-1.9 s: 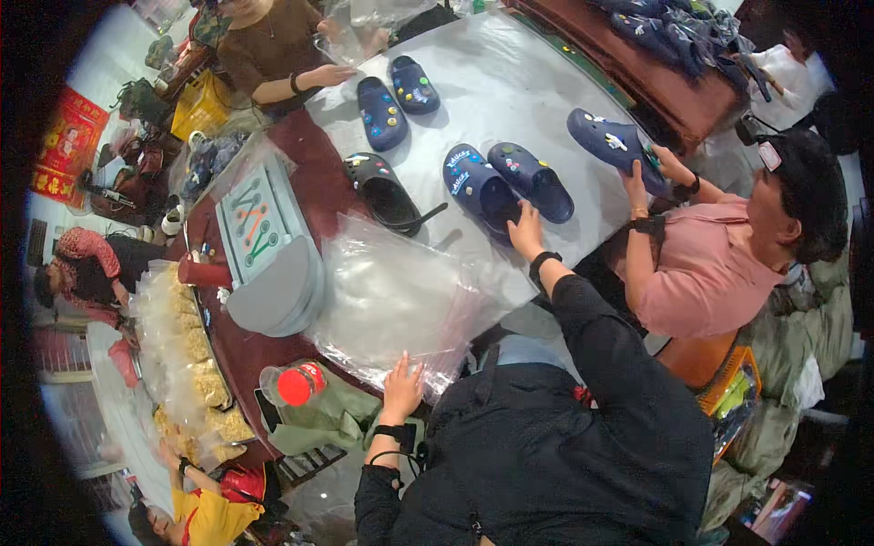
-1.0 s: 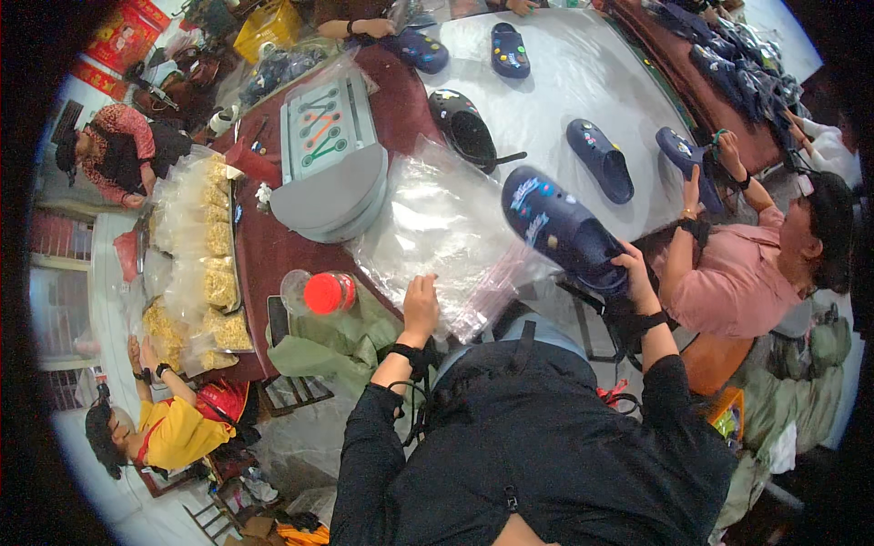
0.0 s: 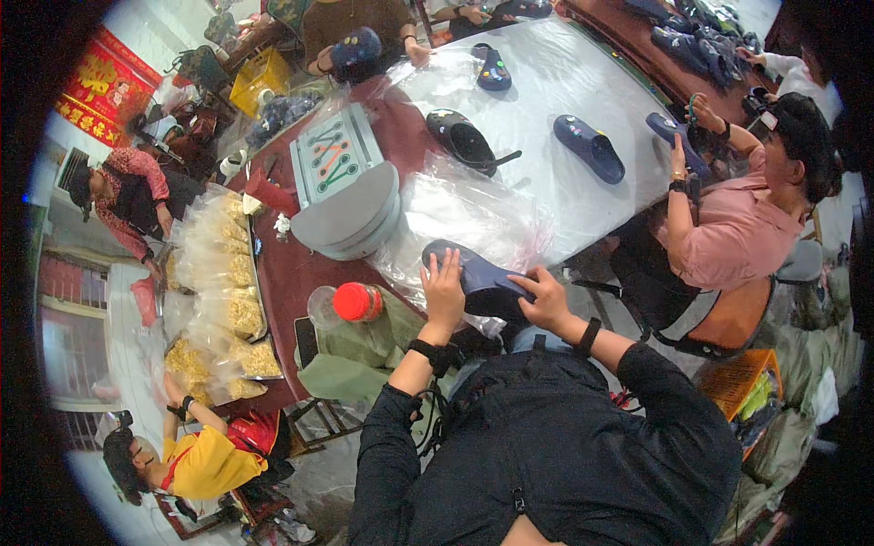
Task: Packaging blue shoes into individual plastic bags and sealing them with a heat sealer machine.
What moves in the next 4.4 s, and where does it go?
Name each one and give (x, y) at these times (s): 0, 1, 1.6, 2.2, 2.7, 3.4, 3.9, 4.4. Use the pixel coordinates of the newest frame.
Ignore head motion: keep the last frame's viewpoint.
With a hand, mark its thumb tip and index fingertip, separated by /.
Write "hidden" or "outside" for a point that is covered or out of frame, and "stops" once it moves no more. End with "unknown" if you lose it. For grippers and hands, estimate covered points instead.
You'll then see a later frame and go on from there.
navy clog with blue lettering charms: (478, 280) (477, 228) (475, 208) (443, 234) (448, 244) (445, 244) (436, 233) (431, 238)
navy clog with colorful charms: (589, 147) (589, 147) (589, 147) (589, 147) (589, 147) (559, 191) (505, 258) (476, 242)
clear plastic bag: (462, 232) (474, 212) (482, 206) (470, 232) (458, 237) (457, 236) (463, 231) (463, 229)
left hand: (459, 272)/(457, 251) (482, 262)/(479, 234) (491, 249)/(492, 223) (470, 270)/(464, 247) (485, 275)/(460, 253) (490, 283)/(460, 259) (486, 282)/(455, 257) (485, 287)/(465, 261)
right hand: (524, 298)/(513, 277) (497, 273)/(506, 243) (497, 259)/(502, 228) (475, 284)/(466, 246) (540, 194)/(544, 178) (588, 196)/(576, 195) (515, 273)/(516, 269) (481, 254)/(482, 256)

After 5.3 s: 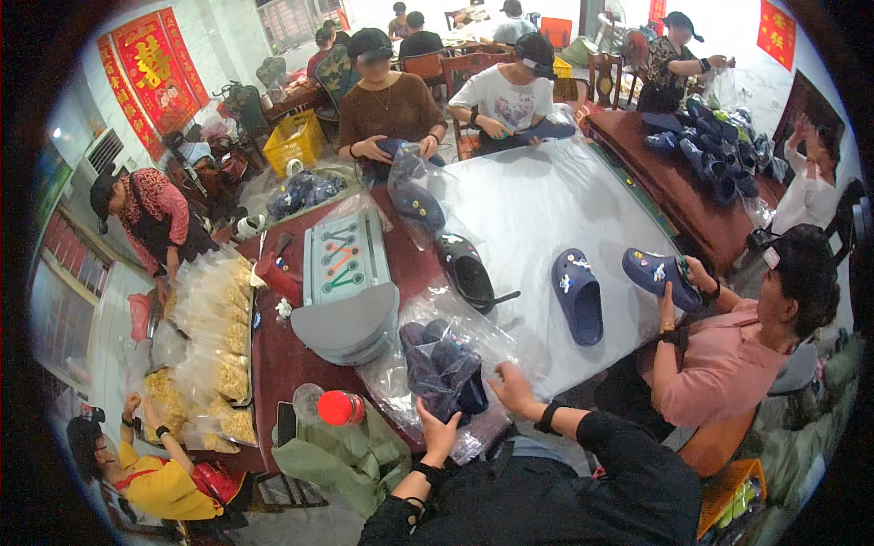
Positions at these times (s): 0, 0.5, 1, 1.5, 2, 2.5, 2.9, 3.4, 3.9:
navy clog with blue lettering charms: (423, 369) (431, 365) (404, 403) (429, 415) (461, 404) (381, 460) hidden hidden hidden
navy clog with colorful charms: (457, 369) (466, 365) (438, 404) (402, 436) (424, 411) (341, 460) hidden hidden hidden
clear plastic bag: (447, 358) (451, 355) (422, 388) (440, 412) (460, 396) (378, 449) (347, 488) hidden hidden
green woven sack: (341, 455) (341, 455) (341, 455) (341, 455) (341, 455) (357, 486) (345, 473) (341, 475) (349, 472)
left hand: (458, 413)/(419, 397) (432, 400)/(432, 404) (345, 396)/(353, 409) (438, 418)/(449, 423) (396, 472)/(376, 441) (369, 508)/(369, 508) (348, 532)/(350, 527) (331, 535)/(336, 528) (339, 544)/(329, 527)
right hand: (488, 383)/(495, 368) (482, 352)/(488, 352) (481, 330)/(489, 342) (468, 437)/(458, 386) (501, 382)/(504, 346) (418, 418)/(425, 388) (361, 492)/(338, 464) (409, 500)/(369, 499) (439, 479)/(437, 476)

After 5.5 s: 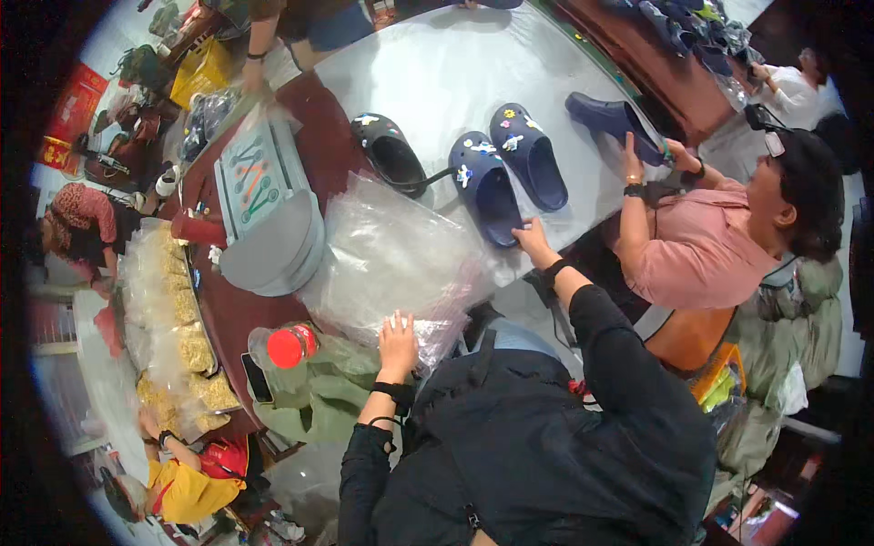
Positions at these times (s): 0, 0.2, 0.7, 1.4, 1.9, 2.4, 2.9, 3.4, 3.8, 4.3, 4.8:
navy clog with astronaut charm: (486, 188) (497, 204) (517, 264) (488, 354) (465, 336) (446, 323) (433, 288) (408, 255) (422, 243) (490, 190) (482, 175)
clear plastic bag: (396, 266) (396, 266) (401, 268) (393, 274) (389, 278) (399, 273) (411, 267) (414, 251) (416, 238) (504, 188) (489, 167)
left hand: (415, 338)/(411, 314) (410, 332)/(404, 312) (402, 329)/(399, 312) (400, 312)/(394, 296) (405, 318)/(399, 295) (444, 321)/(440, 296) (472, 321)/(485, 301) (478, 328)/(495, 308) (443, 313)/(449, 284) (395, 300)/(368, 283) (349, 303)/(317, 316)
right hand: (518, 227)/(524, 224) (521, 239)/(518, 232) (554, 291)/(547, 273) (556, 346)/(545, 336) (527, 341)/(517, 326) (505, 340)/(498, 318) (487, 329)/(493, 305) (457, 311)/(460, 290) (466, 282)/(464, 270) (520, 228)/(516, 219) (494, 275)/(496, 269)

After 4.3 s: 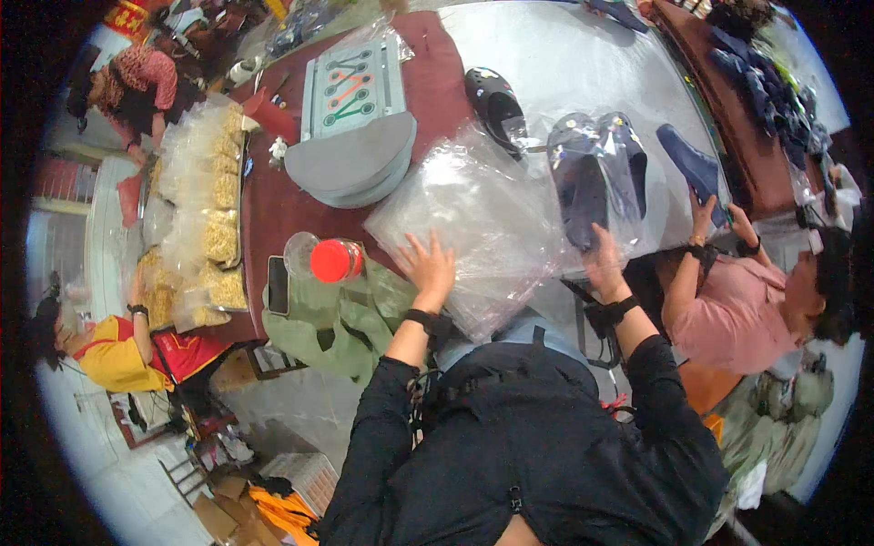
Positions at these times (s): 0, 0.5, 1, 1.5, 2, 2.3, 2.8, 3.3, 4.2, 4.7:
navy clog with astronaut charm: (579, 182) (569, 166) stops
clear plastic bag: (591, 184) (579, 161) stops
stack of clear plastic bags: (474, 229) (466, 235) (462, 234) (463, 226) (466, 233) (466, 231) (465, 233) (471, 237) (461, 243) (447, 230)
gray folding device with colored markings: (352, 120) (352, 120) (352, 120) (352, 120) (352, 120) (345, 134) (345, 131) (346, 129) (330, 135) (344, 127)
left hand: (452, 253)/(431, 229) (401, 243)/(363, 245) (408, 226)/(380, 236) (417, 221)/(413, 223) (419, 210)/(430, 221) (413, 214)/(420, 221) (410, 216)/(413, 221) (414, 220)/(411, 222) (383, 218)/(380, 226) (450, 243)/(432, 219)
right hand: (595, 225)/(591, 217) (562, 259)/(563, 255) (472, 185)/(487, 153) (481, 166)/(487, 136) (441, 195)/(426, 170) (406, 155)/(411, 165) (393, 143)/(401, 157) (409, 134)/(416, 152) (391, 135)/(402, 165) (402, 139)/(409, 168)

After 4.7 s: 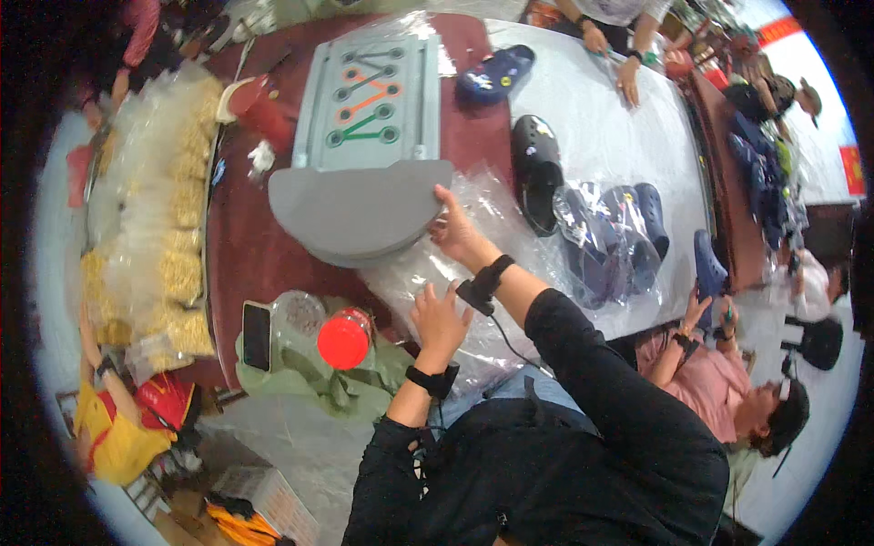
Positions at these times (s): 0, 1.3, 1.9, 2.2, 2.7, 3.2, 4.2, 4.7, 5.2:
navy clog with astronaut charm: (584, 243) (626, 244) (522, 260) (482, 266) (487, 266) (501, 261) (507, 274) (491, 272) (491, 270)
clear plastic bag: (598, 246) (610, 237) (514, 257) (481, 266) (486, 264) (500, 264) (504, 271) (497, 255) (489, 264)
left hand: (467, 312)/(450, 281) (519, 331)/(517, 304) (492, 306)/(492, 290) (465, 309)/(462, 298) (466, 303)/(482, 294) (471, 298)/(489, 294) (445, 236)/(464, 245) (434, 215)/(448, 226) (451, 267)/(460, 273)
right hand: (440, 189)/(427, 212) (635, 241)/(631, 241) (532, 308)/(533, 288) (519, 323)/(537, 281) (564, 277)/(548, 285) (523, 318)/(534, 291) (541, 333)/(552, 297) (523, 336)/(538, 301) (518, 334)/(534, 302)

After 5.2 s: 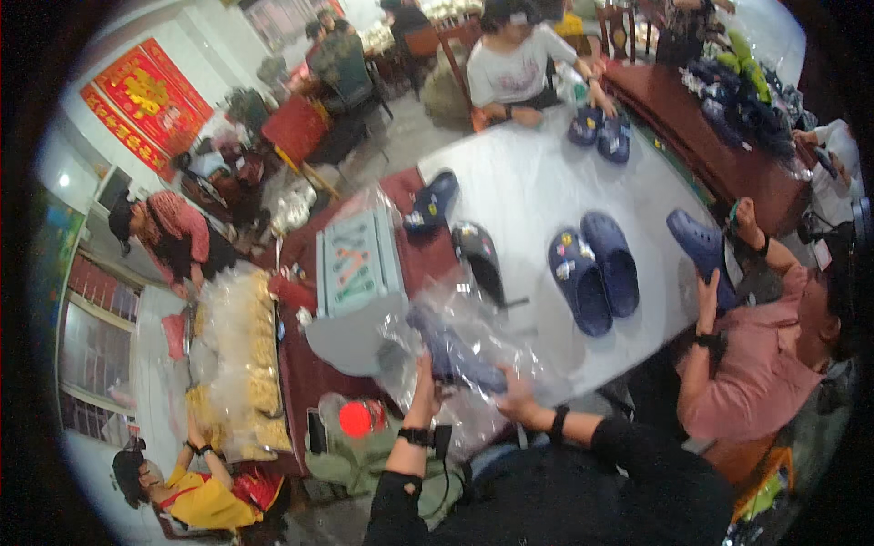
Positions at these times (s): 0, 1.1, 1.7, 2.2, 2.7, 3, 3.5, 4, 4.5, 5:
plain navy clog: (612, 262) (612, 262) (570, 270) (561, 259) (583, 443) (532, 453) (506, 430) (528, 408) (573, 418) (588, 306)
left hand: (422, 355)/(442, 360) (471, 414)/(458, 389) (478, 408)/(427, 386) (481, 406)/(434, 391) (476, 404)/(473, 379) (481, 401)/(488, 379) (477, 396)/(481, 374) (540, 391)/(545, 371) (503, 391)/(509, 369) (495, 414)/(496, 382)
right hand: (491, 393)/(499, 364) (457, 407)/(448, 377) (559, 296)/(566, 295) (578, 272)/(573, 282) (604, 424)/(599, 432) (556, 432)/(546, 437) (524, 423)/(517, 417) (556, 397)/(543, 395) (601, 412)/(593, 413) (578, 309)/(583, 309)

